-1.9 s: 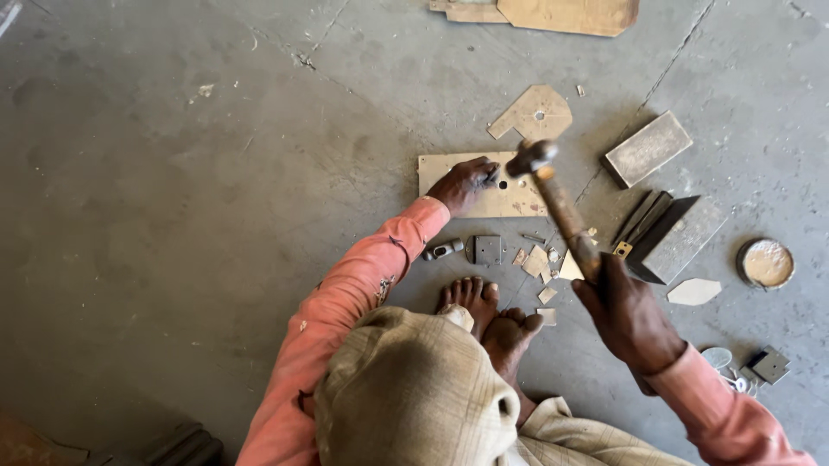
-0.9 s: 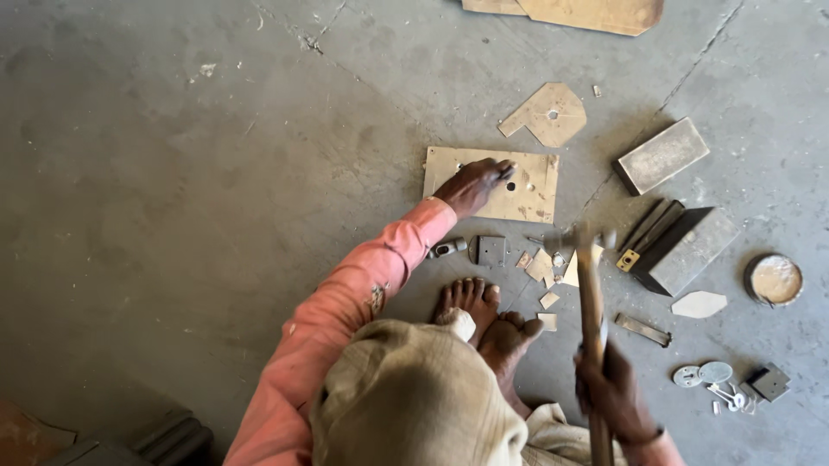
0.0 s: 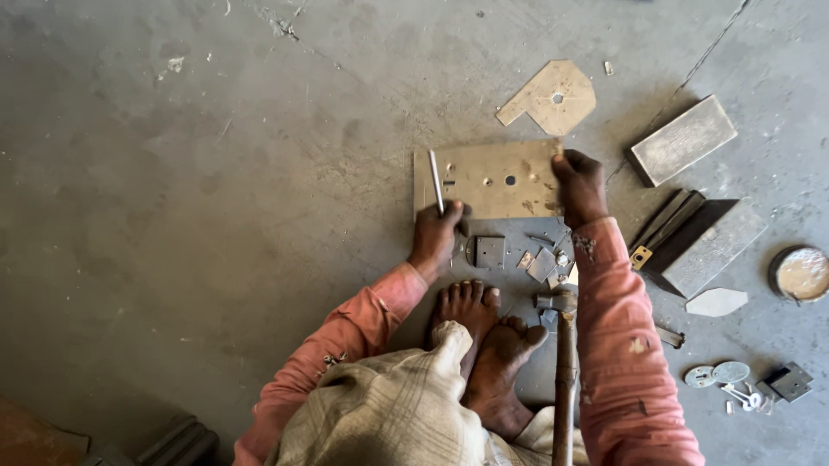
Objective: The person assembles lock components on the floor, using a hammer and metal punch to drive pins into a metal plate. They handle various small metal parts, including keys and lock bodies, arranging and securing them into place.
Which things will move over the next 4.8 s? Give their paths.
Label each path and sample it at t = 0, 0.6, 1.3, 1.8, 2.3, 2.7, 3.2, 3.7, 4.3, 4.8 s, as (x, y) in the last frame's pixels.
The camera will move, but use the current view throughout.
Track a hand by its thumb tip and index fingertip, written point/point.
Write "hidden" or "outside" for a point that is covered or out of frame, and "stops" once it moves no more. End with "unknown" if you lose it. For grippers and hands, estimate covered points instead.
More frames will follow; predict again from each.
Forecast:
ball-peen hammer with wooden handle: (566, 375) (566, 375) (566, 375) (566, 375) (566, 375) (566, 375) (593, 363) (591, 230) (786, 296) (629, 264)
rectangular metal lock plate with holes: (490, 181) (517, 135) (506, 134) stops
thin silver metal punch: (437, 185) (421, 157) (476, 133) (434, 105) (487, 138) (498, 143) (503, 156) (507, 174) (501, 170) (495, 151)
left hand: (460, 205)/(469, 217) (428, 156)/(436, 160) (491, 149)/(488, 151) (452, 114)/(457, 111) (494, 158)/(497, 144) (502, 161)/(503, 146) (504, 171)/(502, 162) (497, 172)/(507, 166) (492, 179)/(503, 167) (493, 163)/(494, 158)
right hand: (556, 157)/(552, 155) (536, 195)/(523, 196) (519, 192)/(509, 194) (519, 190)/(509, 193) (534, 201)/(530, 202) (568, 362)/(599, 354) (578, 389)/(580, 372) (597, 302)/(620, 274) (641, 298)/(651, 299) (606, 316)/(632, 296)

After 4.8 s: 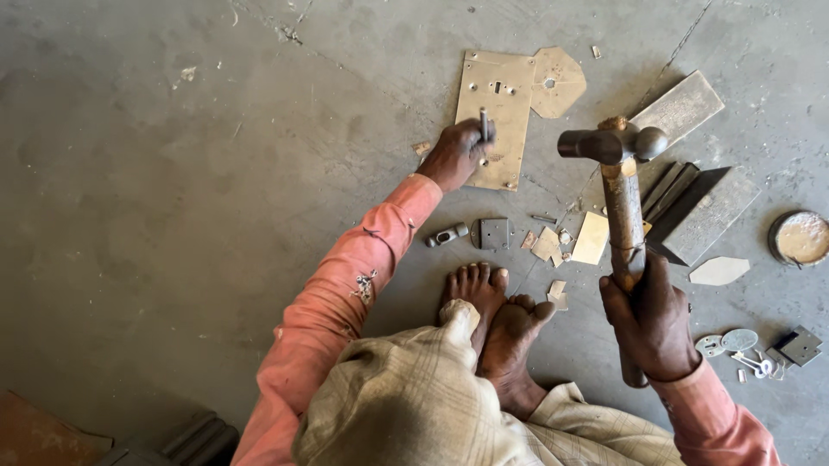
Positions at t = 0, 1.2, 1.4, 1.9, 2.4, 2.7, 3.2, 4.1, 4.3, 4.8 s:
ball-peen hammer with wooden handle: (626, 233) (577, 384) (574, 402) (655, 433) (784, 346) (733, 311) (776, 347) (791, 387) (775, 365) (760, 343)
rectangular metal lock plate with holes: (492, 119) (478, 118) (489, 127) (622, 242) (626, 261) (630, 258) (661, 241) (694, 214) (699, 203) (690, 212)
thin silver metal punch: (484, 129) (436, 159) stops
left hand: (487, 146)/(487, 141) (431, 153)/(460, 131) (461, 138)/(480, 129) (639, 198)/(623, 176) (643, 212)/(626, 190) (645, 211)/(627, 187) (679, 192)/(658, 171) (637, 233)/(623, 216) (631, 230)/(618, 214) (635, 239)/(615, 207)
right hand: (605, 284)/(630, 264) (562, 396)/(558, 386) (554, 403)/(549, 392) (608, 437)/(619, 427) (692, 349)/(770, 338) (668, 344)/(717, 313) (681, 364)/(756, 349) (690, 395)/(760, 390) (672, 363)/(742, 363) (663, 355)/(729, 341)

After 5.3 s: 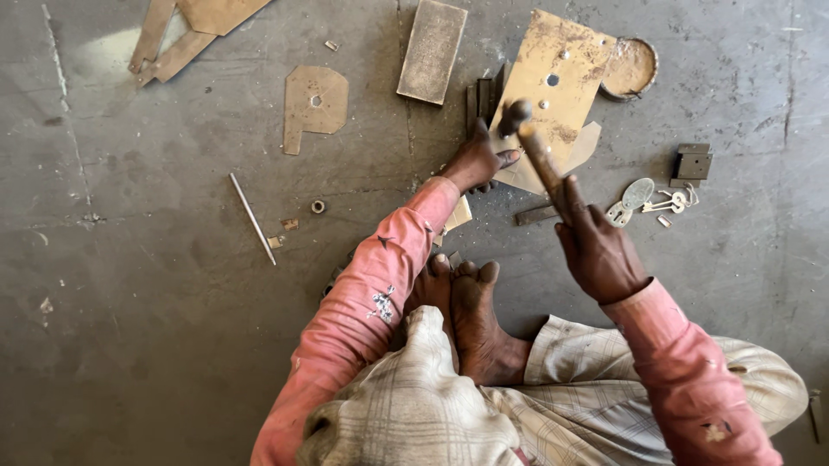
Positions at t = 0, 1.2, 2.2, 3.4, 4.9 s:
ball-peen hammer with wooden handle: (551, 184) (574, 394) stops
rectangular metal lock plate with holes: (547, 104) (509, 172) (470, 269) stops
small leaf-shaped metal plate: (582, 145) (582, 145) (582, 145) (480, 261) (480, 260)
left hand: (521, 149)/(484, 115) (443, 190)/(430, 174) (460, 276)/(450, 239) (469, 260)/(464, 247) (457, 240)/(464, 249)
right hand: (558, 230)/(572, 179) (579, 293)/(615, 266) (534, 192)/(531, 169) (483, 291)/(483, 232) (474, 294)/(487, 237)

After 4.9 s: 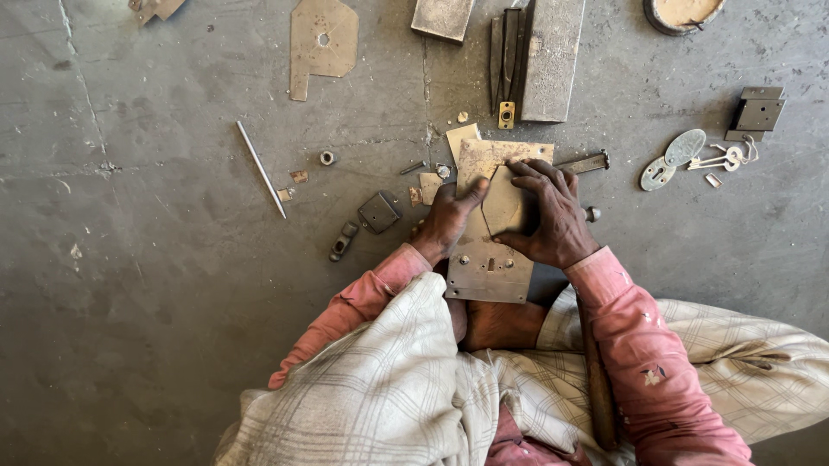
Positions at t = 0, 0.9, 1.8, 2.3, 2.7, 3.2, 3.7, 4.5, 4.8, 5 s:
rectangular metal lock plate with holes: (497, 221) (497, 221) (498, 221) (496, 221) (482, 214) (459, 208) (454, 206) (450, 204) (454, 207) (457, 216)
small leaf-shaped metal plate: (504, 202) (501, 202) (501, 202) (499, 202) (483, 193) (456, 188) (449, 188) (446, 184) (448, 187) (446, 192)
small wooden matchstick: hidden hidden hidden hidden hidden hidden (720, 24) outside outside outside
left hand: (483, 183)/(491, 195) (500, 201)/(493, 190) (500, 203)/(493, 190) (499, 202)/(491, 191) (488, 194)/(481, 183) (457, 188)/(450, 180) (452, 186)/(447, 178) (448, 184)/(443, 175) (446, 186)/(445, 175) (443, 193)/(458, 176)
right hand: (498, 242)/(515, 180) (499, 240)/(516, 174) (498, 240)/(516, 176) (495, 239)/(514, 173) (617, 130)/(650, 97) (701, 35)/(719, 26) (729, 27)/(735, 30) outside outside outside

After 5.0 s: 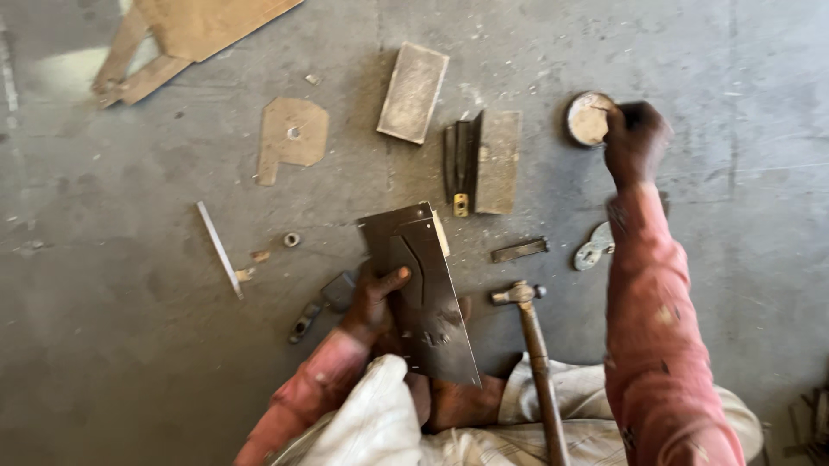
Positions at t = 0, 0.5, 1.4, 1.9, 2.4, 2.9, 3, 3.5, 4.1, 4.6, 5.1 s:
rectangular metal lock plate with holes: (418, 293) (437, 354) (438, 358) (433, 356) (433, 357) (433, 354) (434, 354) (435, 356) (438, 360) (436, 354) (439, 352)
small wooden matchstick: (601, 109) (466, 309) (455, 312) (455, 315) (457, 316) (457, 320) (459, 310) (462, 281) (454, 281) (472, 332) (453, 349)
left hand: (405, 272)/(417, 254) (400, 341)/(423, 341) (415, 341)/(432, 345) (416, 344)/(430, 350) (420, 338)/(429, 350) (421, 336)/(427, 351) (421, 336)/(427, 351) (420, 334)/(423, 352) (424, 329)/(423, 352) (431, 308)/(430, 335) (441, 315)/(435, 315)
right hand: (612, 107)/(613, 112) (486, 300)/(490, 306) (467, 313)/(476, 305) (464, 317)/(474, 314) (463, 317)/(475, 311) (464, 323)/(474, 318) (468, 312)/(476, 306) (477, 282)/(483, 279) (467, 281)/(477, 275) (485, 329)/(488, 320) (460, 352)/(471, 345)

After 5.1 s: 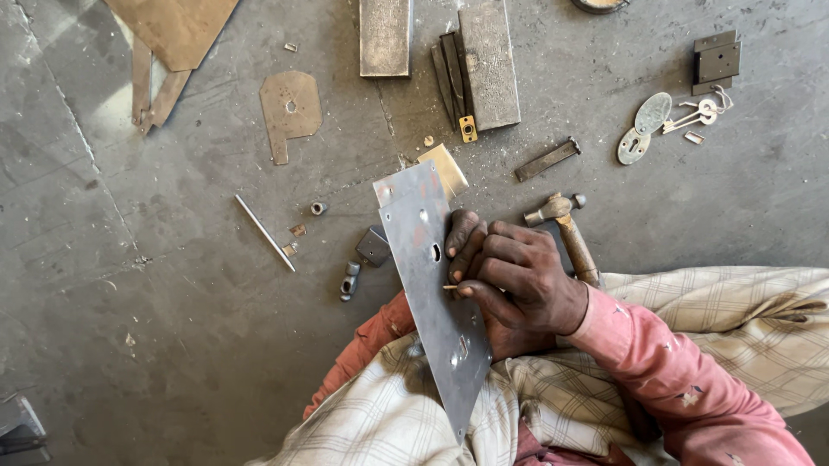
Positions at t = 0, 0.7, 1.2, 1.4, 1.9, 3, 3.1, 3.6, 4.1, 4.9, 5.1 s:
ball-peen hammer with wooden handle: (595, 295) (595, 295) (595, 295) (595, 295) (595, 295) (595, 295) (595, 295) (595, 295) (595, 295) (682, 179) outside
rectangular metal lock plate with holes: (434, 293) (428, 223) (419, 217) (443, 208) (437, 215) (311, 201) stops
small leaf-shaped metal plate: hidden (409, 203) (428, 197) (458, 184) (457, 183) (515, 74) (515, 80) (509, 88) stops
dark steel chisel punch: (443, 87) (443, 87) (443, 87) (443, 87) (443, 87) (443, 87) (441, 95) (415, 89) (457, 6) (476, 30) (480, 35)
left hand: (448, 254)/(446, 255) (398, 210)/(415, 195) (420, 193)/(412, 184) (448, 184)/(440, 181) (404, 176)/(435, 190) (473, 120)/(446, 113) (470, 116)/(450, 113) (438, 100)/(438, 77) (496, 21)/outside (503, 34)/outside (511, 44)/outside
right hand: (462, 290)/(471, 281) (666, 30)/(666, 34) (575, 73)/(601, 21) (457, 232)/(433, 164) (448, 219)/(422, 154) (517, 124)/(475, 41) (508, 135)/(477, 45) (506, 133)/(492, 44) (582, 267)/(609, 233) (666, 238)/(699, 171) (750, 187)/outside

